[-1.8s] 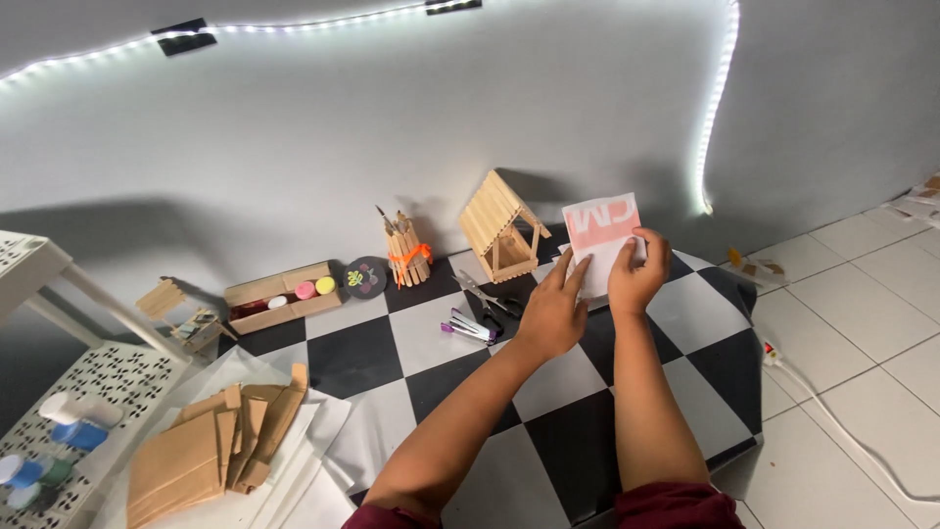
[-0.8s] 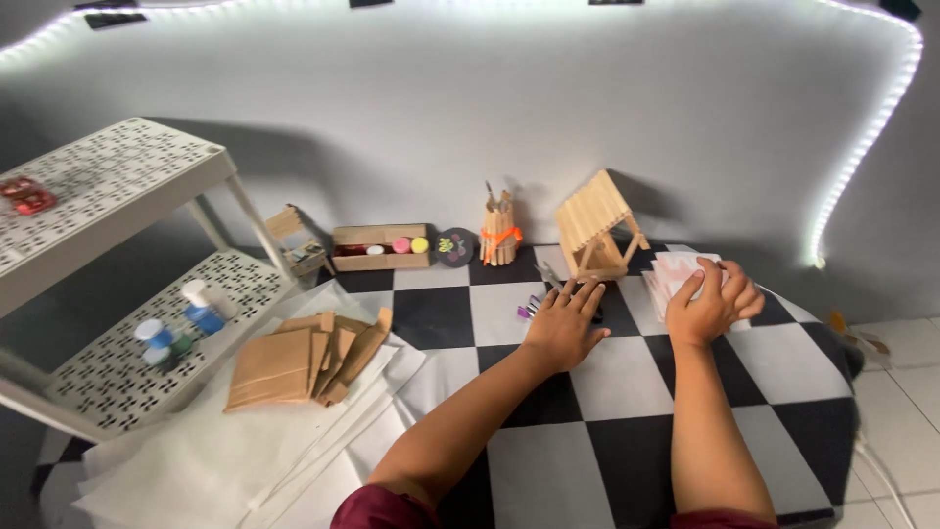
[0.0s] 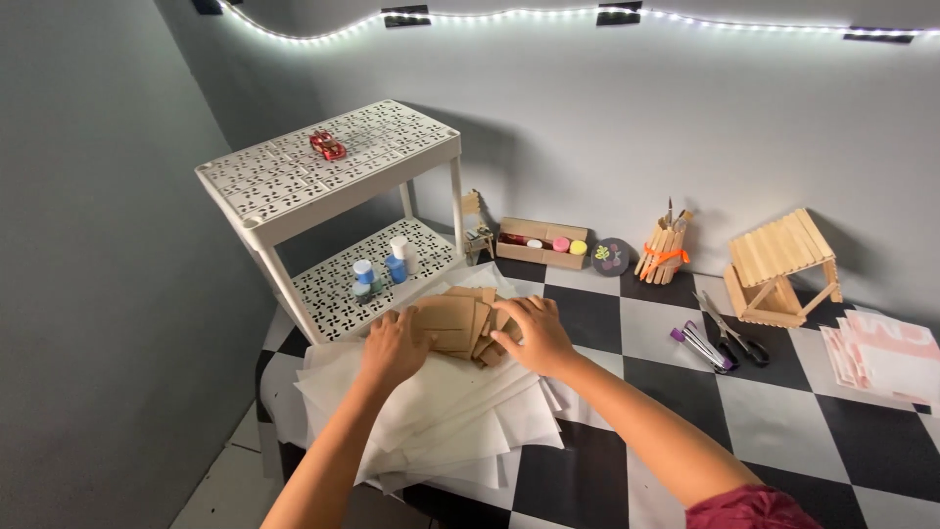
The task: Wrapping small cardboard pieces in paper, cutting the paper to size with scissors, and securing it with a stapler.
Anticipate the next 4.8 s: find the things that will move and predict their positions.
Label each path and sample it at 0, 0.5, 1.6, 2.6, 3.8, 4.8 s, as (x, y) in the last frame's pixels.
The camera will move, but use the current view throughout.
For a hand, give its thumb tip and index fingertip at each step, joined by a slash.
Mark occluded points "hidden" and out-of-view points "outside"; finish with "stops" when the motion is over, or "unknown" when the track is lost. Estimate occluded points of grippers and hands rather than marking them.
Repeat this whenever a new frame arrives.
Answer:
square brown cardboard piece: (445, 322) (453, 311) (522, 321) (609, 314) (605, 333) (597, 320)
small white paper sheet: hidden hidden (429, 281) (587, 308) (592, 338) (588, 338)
left hand: (432, 342)/(414, 310) (414, 343)/(405, 305) (401, 297)/(410, 248) (566, 323)/(557, 275) (582, 322)/(571, 318) (583, 322)/(565, 286)
right hand: (498, 334)/(494, 307) (472, 323)/(477, 293) (565, 330)/(549, 328) (629, 330)/(631, 332) (625, 343)/(629, 330) (696, 325)/(698, 321)

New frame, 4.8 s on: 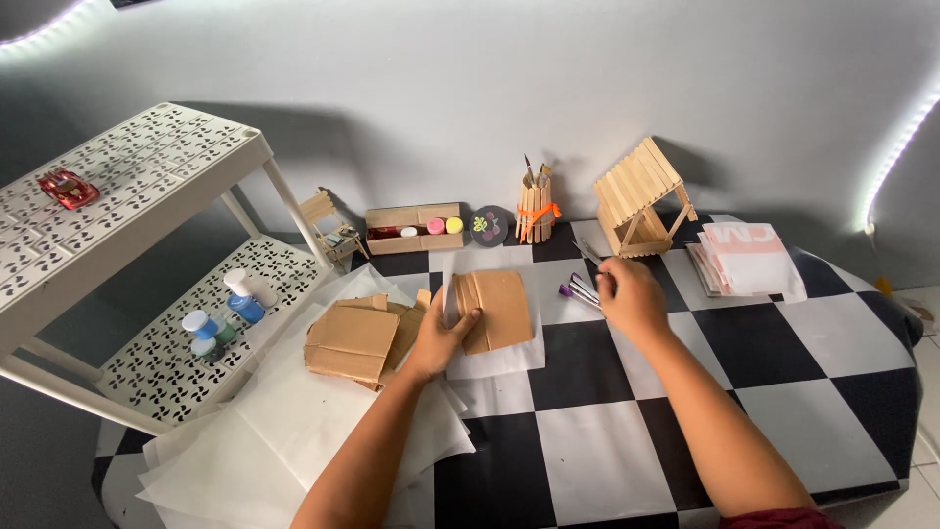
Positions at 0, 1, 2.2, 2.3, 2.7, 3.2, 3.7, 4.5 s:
square brown cardboard piece: (493, 309) (480, 297) (483, 306) (483, 306) (484, 308) (489, 318) (496, 329) (501, 308)
small white paper sheet: (495, 323) (482, 298) (486, 309) (485, 309) (486, 311) (495, 321) (502, 335) (501, 308)
black-handled scissors: (595, 262) (613, 277) (586, 347) (586, 346) (587, 348) (605, 327) (604, 319) (572, 276)
left hand: (485, 309)/(461, 272) (467, 300)/(447, 273) (468, 306)/(464, 289) (472, 307)/(467, 289) (474, 309)/(471, 290) (482, 315)/(479, 286) (487, 330)/(489, 298) (486, 313)/(473, 284)
right hand: (600, 276)/(602, 271) (619, 296)/(632, 276) (614, 365)/(592, 352) (614, 363)/(592, 352) (613, 364)/(589, 351) (622, 353)/(602, 342) (627, 345)/(608, 330) (563, 304)/(559, 284)

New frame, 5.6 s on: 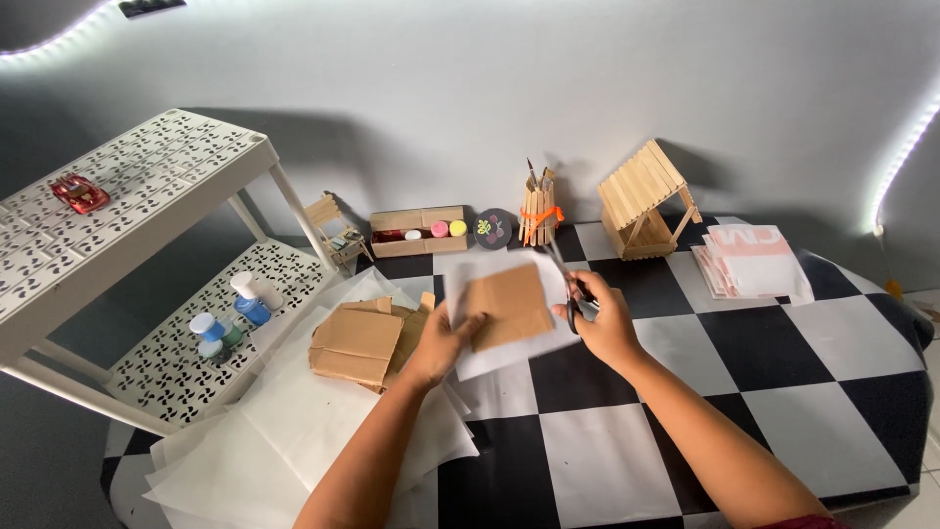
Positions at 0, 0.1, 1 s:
square brown cardboard piece: (507, 306) (480, 276) (453, 261)
small white paper sheet: (508, 312) (477, 281) (449, 262)
black-handled scissors: (568, 287) (571, 275) (508, 357)
left hand: (489, 319)/(487, 308) (466, 292)/(457, 282) (439, 283)/(423, 276)
right hand: (554, 308)/(568, 279) (552, 305)/(567, 278) (511, 389)/(521, 377)

